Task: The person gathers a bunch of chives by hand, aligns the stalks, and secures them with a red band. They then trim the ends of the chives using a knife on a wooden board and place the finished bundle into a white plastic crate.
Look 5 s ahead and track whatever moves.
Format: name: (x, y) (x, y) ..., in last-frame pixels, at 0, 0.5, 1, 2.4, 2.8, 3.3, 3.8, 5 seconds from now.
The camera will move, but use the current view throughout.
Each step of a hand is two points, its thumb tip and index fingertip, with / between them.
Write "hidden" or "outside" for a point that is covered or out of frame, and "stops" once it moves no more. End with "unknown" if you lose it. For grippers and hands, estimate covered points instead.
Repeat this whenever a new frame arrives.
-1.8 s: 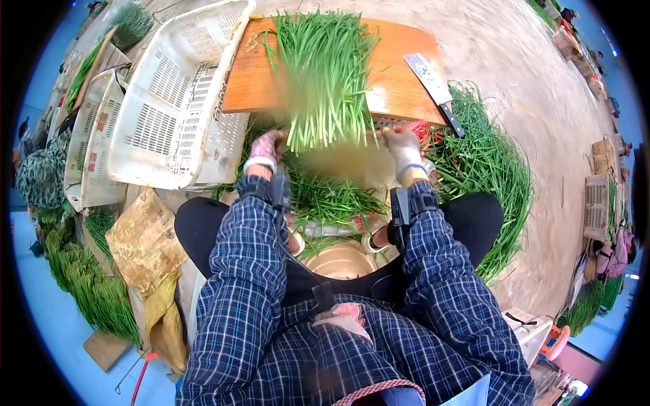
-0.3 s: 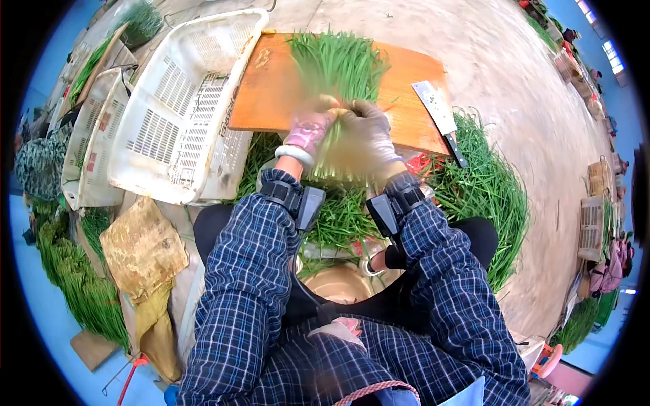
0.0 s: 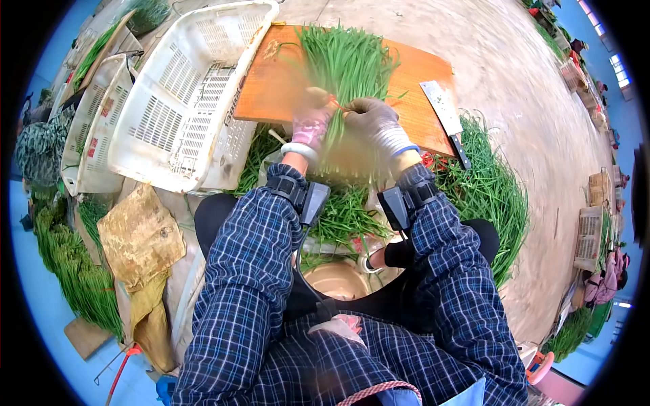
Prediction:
bunch of green chives: (343, 89) (342, 88) (344, 90) (327, 90) (326, 88) (311, 76) (313, 86) (314, 60)
red band: (341, 107) (337, 104) hidden (326, 123) (315, 109) (300, 91) (302, 100) (341, 67)
left hand: (333, 104)/(325, 95) (333, 106)/(324, 93) (338, 102)/(336, 96) (312, 110)/(284, 85) (305, 115)/(284, 89) (299, 99)/(300, 99) (293, 100)/(310, 105) (344, 72)/(362, 81)
right hand: (346, 114)/(349, 109) (347, 113)/(348, 109) (335, 109)/(340, 103) (333, 120)/(332, 120) (313, 127)/(316, 126) (329, 122)/(329, 120) (330, 118)/(334, 110) (393, 104)/(396, 90)

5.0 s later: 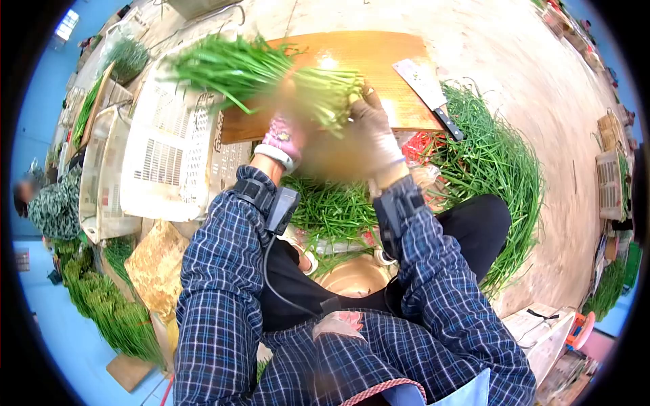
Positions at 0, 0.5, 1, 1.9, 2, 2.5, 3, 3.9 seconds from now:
bunch of green chives: (266, 77) (284, 103) (288, 105) (273, 103) (272, 105) (273, 107) (275, 93) (220, 148)
red band: (289, 76) hidden hidden hidden hidden hidden hidden (211, 134)
cleaver with black handle: (427, 93) (425, 90) (434, 85) (377, 115) (375, 112) (371, 96) (379, 91) hidden
left hand: (291, 81)/(316, 82) (348, 130)/(353, 84) (360, 125)/(361, 87) (349, 111)/(342, 88) (346, 107)/(339, 89) (347, 98)/(342, 92) (355, 99)/(345, 73) (228, 84)/(225, 24)
right hand: (352, 96)/(355, 81) (408, 96)/(411, 81) (442, 108)/(445, 101) (391, 148)/(393, 142) (386, 147)/(388, 142) (382, 122)/(382, 125) (396, 116)/(397, 113) (358, 96)/(369, 64)

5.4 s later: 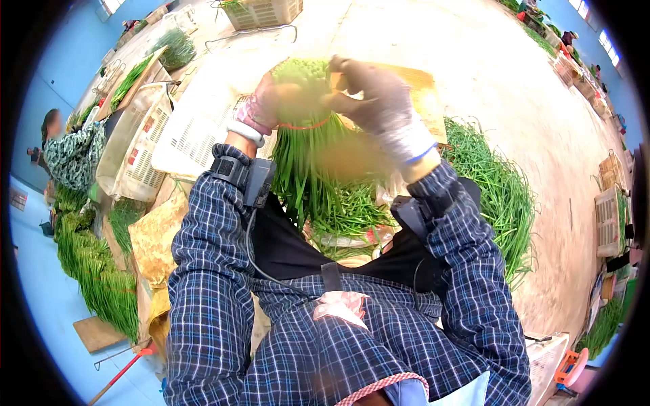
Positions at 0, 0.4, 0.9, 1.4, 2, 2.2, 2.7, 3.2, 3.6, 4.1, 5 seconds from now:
bunch of green chives: (307, 142) (299, 135) (312, 136) (314, 118) (306, 102) (298, 94) (314, 85) (327, 115) (315, 103) (340, 117) (299, 101)
red band: (303, 127) (296, 117) (312, 107) (294, 67) (280, 42) (278, 41) (325, 44) (319, 65) (311, 46) (336, 45) (247, 39)
left hand: (296, 93)/(305, 67) (296, 87)/(305, 67) (280, 63)/(304, 54) (293, 96)/(304, 91) (295, 85)/(293, 74) (293, 81)/(278, 53) (323, 80)/(308, 45) (318, 94)/(313, 75) (330, 90)/(309, 53) (314, 106)/(317, 89) (287, 77)/(287, 70)
right hand: (331, 95)/(335, 74) (326, 78)/(324, 86) (329, 128)/(338, 79) (313, 93)/(318, 75) (323, 116)/(322, 100) (352, 149)/(344, 124) (326, 58)/(335, 29) (345, 77)/(340, 70) (331, 80)/(364, 38) (362, 53)/(337, 52) (339, 101)/(358, 60)

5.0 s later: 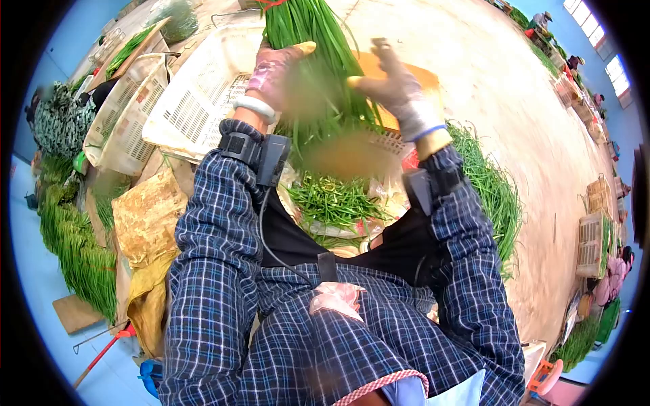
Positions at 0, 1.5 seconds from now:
bunch of green chives: (317, 76) (292, 71)
red band: (272, 4) (227, 14)
left hand: (309, 49)/(309, 42) (278, 40)/(273, 34)
right hand: (362, 81)/(385, 44) (351, 159)/(344, 138)

